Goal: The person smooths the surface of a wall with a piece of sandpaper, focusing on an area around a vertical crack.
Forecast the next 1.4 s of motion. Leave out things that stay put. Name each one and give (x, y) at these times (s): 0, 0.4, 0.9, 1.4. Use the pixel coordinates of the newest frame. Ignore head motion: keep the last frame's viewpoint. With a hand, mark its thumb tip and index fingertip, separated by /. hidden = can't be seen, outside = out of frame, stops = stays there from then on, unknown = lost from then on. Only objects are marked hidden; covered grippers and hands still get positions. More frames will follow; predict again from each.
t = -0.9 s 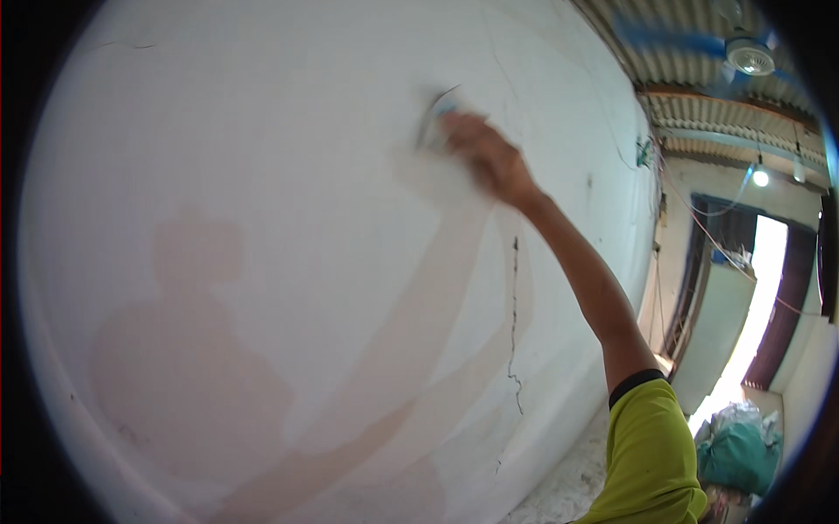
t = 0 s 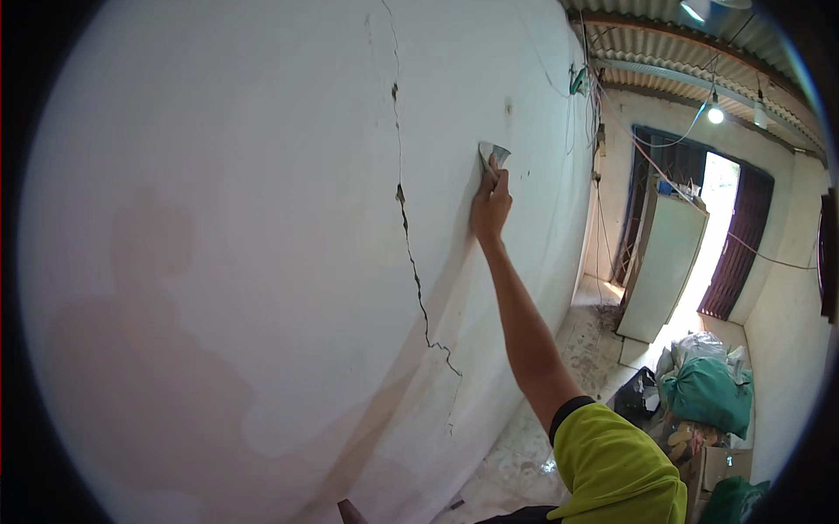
worn gray sandpaper sheet: (493, 157) (453, 205) (431, 276) (423, 373)
dark brown sandpaper piece: (351, 515) (361, 514) (367, 512) (370, 509)
right hand: (476, 183)/(480, 167) (464, 237)/(461, 219) (444, 300)/(436, 289) (449, 364)/(437, 359)

